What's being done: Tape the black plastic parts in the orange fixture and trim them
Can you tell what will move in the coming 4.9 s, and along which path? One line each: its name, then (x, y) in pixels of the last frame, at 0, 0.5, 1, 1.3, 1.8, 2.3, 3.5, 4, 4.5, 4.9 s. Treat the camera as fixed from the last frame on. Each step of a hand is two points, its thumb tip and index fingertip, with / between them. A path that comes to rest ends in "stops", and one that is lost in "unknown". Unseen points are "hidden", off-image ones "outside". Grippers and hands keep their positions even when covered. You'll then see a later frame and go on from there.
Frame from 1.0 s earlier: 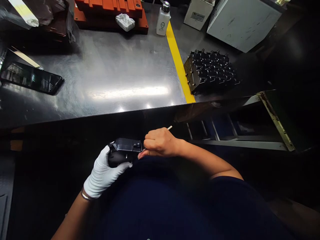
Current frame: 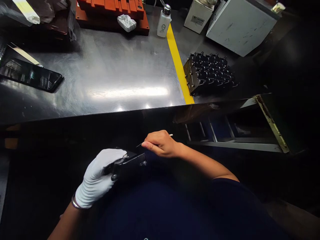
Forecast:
black plastic housing: (127, 167) (127, 159) (127, 159) (128, 158) (131, 151) (114, 141) (120, 150) (118, 152) (114, 156) (121, 141)
thin trimming knife: (154, 141) (153, 142) (153, 139) (154, 139) (150, 143) (139, 135) (145, 141) (151, 154) (155, 140) (162, 131)
left hand: (123, 168)/(124, 158) (124, 164)/(125, 148) (126, 160)/(130, 149) (127, 158)/(130, 148) (130, 157)/(130, 142) (111, 140)/(114, 134) (114, 148)/(117, 140) (117, 154)/(119, 141) (114, 146)/(125, 144) unknown
right hand: (143, 146)/(151, 150) (141, 174)/(148, 152) (139, 169)/(149, 148) (139, 166)/(151, 148) (138, 159)/(142, 149) (135, 137)/(133, 137) (141, 141)/(140, 141) (141, 182)/(154, 164) (143, 156)/(145, 144) (145, 142)/(143, 128)

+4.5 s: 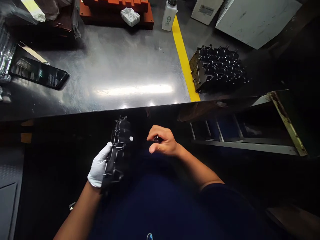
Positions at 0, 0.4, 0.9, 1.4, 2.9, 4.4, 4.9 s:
black plastic housing: (117, 153) (123, 139) (122, 144) (121, 150) (128, 150) (124, 147) (121, 147)
thin trimming knife: (157, 139) (165, 129) (152, 135) (153, 145) (158, 128) (145, 138) (146, 143)
right hand: (144, 154)/(146, 142) (147, 140)/(145, 125) (142, 137)/(143, 140) (143, 160)/(146, 152) (141, 137)/(150, 136) (144, 139)/(140, 143) (144, 144)/(141, 145)

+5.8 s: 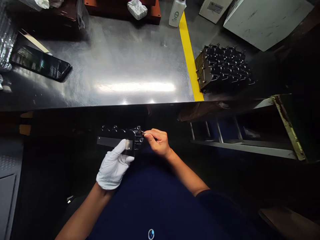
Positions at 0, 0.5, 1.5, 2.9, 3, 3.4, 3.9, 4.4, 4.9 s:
black plastic housing: (121, 141) (120, 140) (95, 141) (108, 139) (112, 140) (125, 142) (127, 140) (138, 136) (132, 161)
thin trimming knife: (147, 135) (145, 134) (145, 143) (161, 142) (165, 147) (164, 138) (165, 146) (160, 135) (159, 141)
left hand: (123, 144)/(127, 138) (123, 143)/(128, 132) (124, 145)/(120, 136) (127, 144)/(124, 136) unknown
right hand: (144, 135)/(140, 137) (141, 133)/(137, 136) (141, 143)/(143, 151) (144, 147)/(150, 153) (148, 158)/(156, 159) (146, 151)/(159, 151) (151, 162)/(163, 160) (139, 156)/(137, 130) (144, 143)/(140, 142)

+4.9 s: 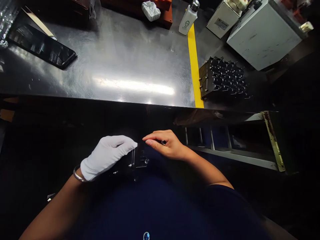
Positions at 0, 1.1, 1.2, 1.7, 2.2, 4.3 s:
black plastic housing: (133, 160) (132, 156) (132, 156) (132, 154) (137, 161) (132, 149)
thin trimming knife: (161, 142) (149, 142) (149, 142) (150, 145) (157, 156) (163, 140)
left hand: (137, 143)/(132, 150) (132, 140)/(130, 144) (133, 140)/(131, 144) (132, 138)/(128, 143) (136, 142)/(132, 146) (134, 127)/(131, 141)
right hand: (146, 143)/(142, 141) (145, 143)/(143, 149) (146, 143)/(144, 149) (150, 145)/(147, 152) (152, 156)/(153, 162) (148, 141)/(149, 145)

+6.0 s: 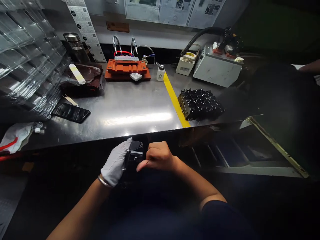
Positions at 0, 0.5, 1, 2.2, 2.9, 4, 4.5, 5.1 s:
black plastic housing: (133, 153) (126, 113) (108, 110) stops
black plastic housing: (185, 105) (185, 105) (178, 109) (137, 148) stops
thin trimming knife: (153, 157) (145, 130) (189, 123) (160, 127) (160, 128) (161, 133) (161, 135) (162, 138)
left hand: (134, 139)/(135, 148) (135, 121)/(132, 114) unknown
right hand: (136, 171)/(146, 160) (137, 115)/(139, 118) (180, 112)/(184, 111) (144, 127)/(148, 130) (146, 125)/(149, 130) (145, 136)/(151, 139) stops

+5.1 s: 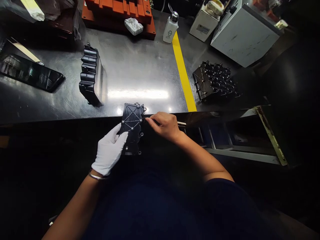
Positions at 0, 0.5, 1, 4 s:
black plastic housing: (131, 129) (132, 128) (133, 147) (71, 150)
thin trimming knife: (165, 121) (164, 126) (156, 140) (134, 150)
left hand: (129, 133)/(124, 123) (130, 132)/(125, 123) (112, 152)/(107, 137) (112, 138)/(98, 130)
right hand: (146, 119)/(149, 122) (146, 123)/(148, 126) (145, 148)/(146, 140) (131, 149)/(131, 149)

